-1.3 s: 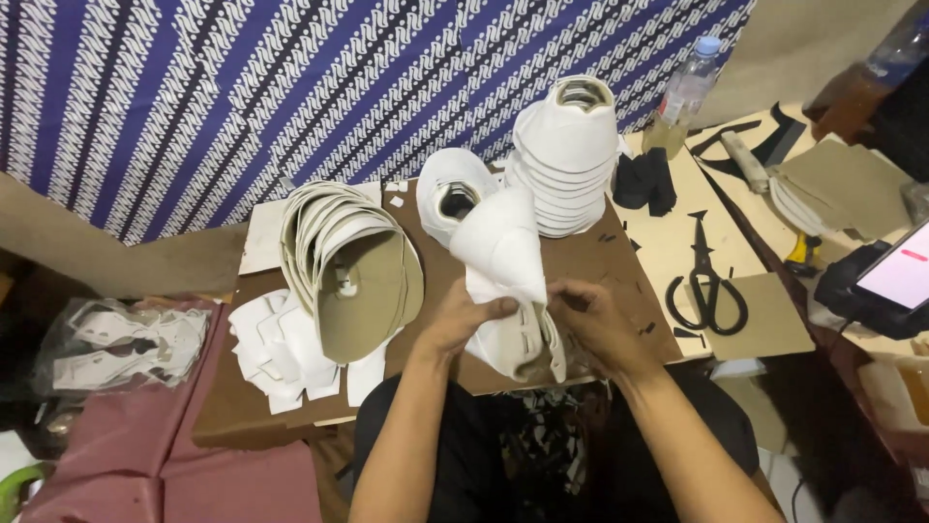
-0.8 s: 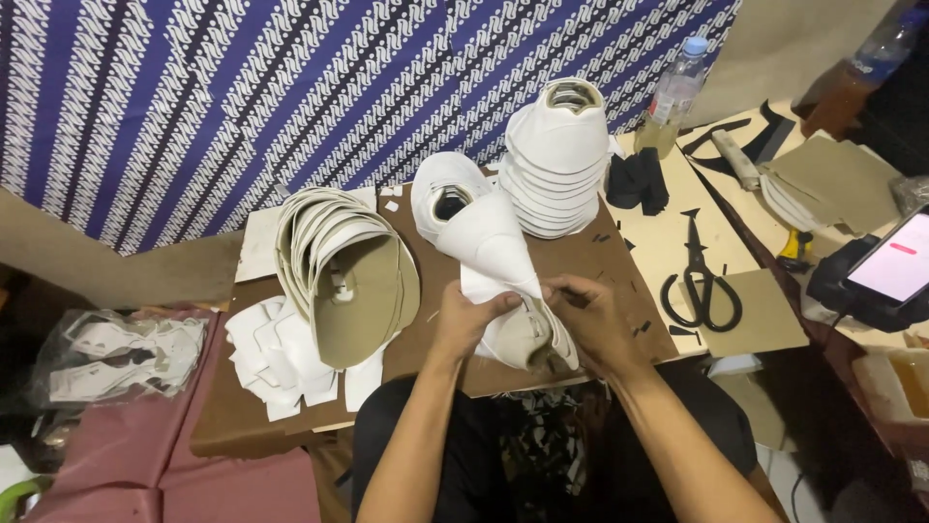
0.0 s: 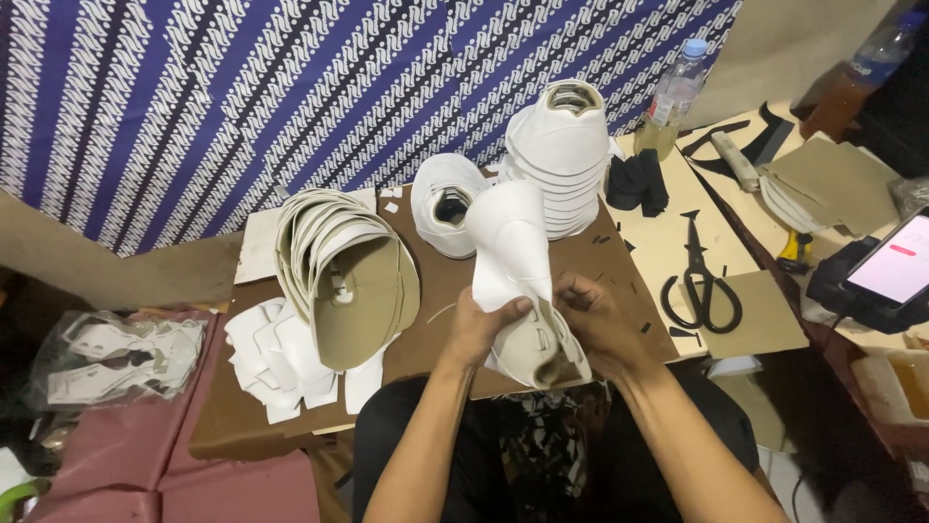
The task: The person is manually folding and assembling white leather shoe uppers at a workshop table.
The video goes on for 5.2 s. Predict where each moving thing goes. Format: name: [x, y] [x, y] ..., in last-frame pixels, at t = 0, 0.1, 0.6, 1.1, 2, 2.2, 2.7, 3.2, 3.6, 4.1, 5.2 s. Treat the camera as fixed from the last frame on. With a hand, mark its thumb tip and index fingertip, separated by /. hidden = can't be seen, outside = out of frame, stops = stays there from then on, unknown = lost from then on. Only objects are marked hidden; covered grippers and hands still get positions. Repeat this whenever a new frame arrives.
white leather shoe upper with strap: [518, 286] [517, 289] [519, 286] [468, 282] [514, 310] [516, 312] [512, 317] [516, 308] [513, 314] [514, 310] [497, 272]
left hand: [543, 300]/[522, 291] [544, 309]/[525, 292] [543, 314]/[523, 280] [485, 279]/[461, 276] [518, 322]/[520, 302] [519, 321]/[519, 300] [519, 325]/[523, 297] [524, 321]/[521, 294] [522, 328]/[519, 298] [527, 327]/[523, 295] [527, 288]/[482, 289]
right hand: [535, 304]/[540, 301] [535, 305]/[536, 300] [545, 326]/[545, 306] [635, 252]/[619, 260] [564, 324]/[553, 302] [552, 326]/[549, 312] [541, 322]/[544, 307] [530, 316]/[534, 304] [536, 327]/[534, 307] [530, 328]/[533, 310] [508, 319]/[523, 301]

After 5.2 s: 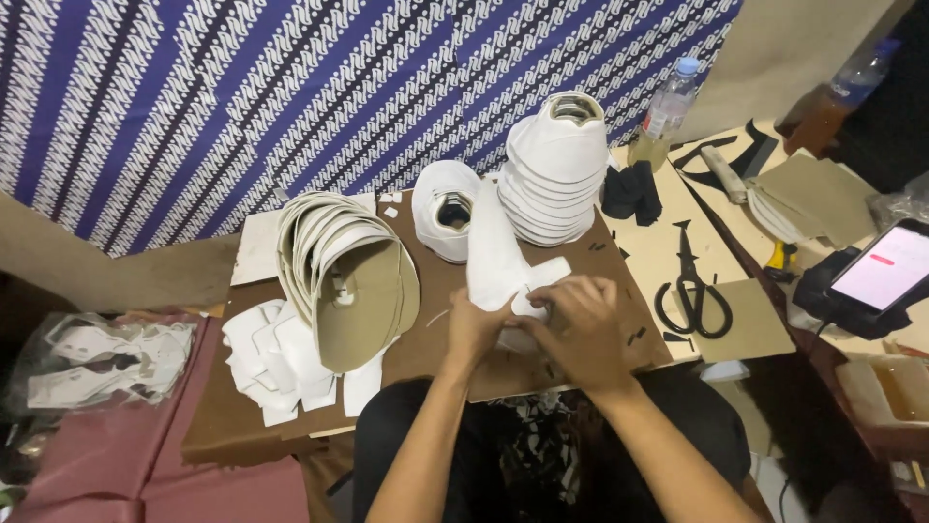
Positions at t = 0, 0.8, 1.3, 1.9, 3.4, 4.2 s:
white leather shoe upper with strap: [501, 273] [497, 275] [508, 274] [526, 349] [532, 340] [535, 342]
left hand: [529, 291]/[484, 291] [529, 295]/[493, 279] [552, 320]/[524, 270] [515, 301]/[536, 303] [525, 354]/[526, 319] [538, 337]/[535, 299]
right hand: [513, 318]/[529, 301] [567, 280]/[563, 292] [559, 292]/[576, 277] [559, 345]/[551, 297] [555, 335]/[556, 321] [546, 332]/[553, 327]

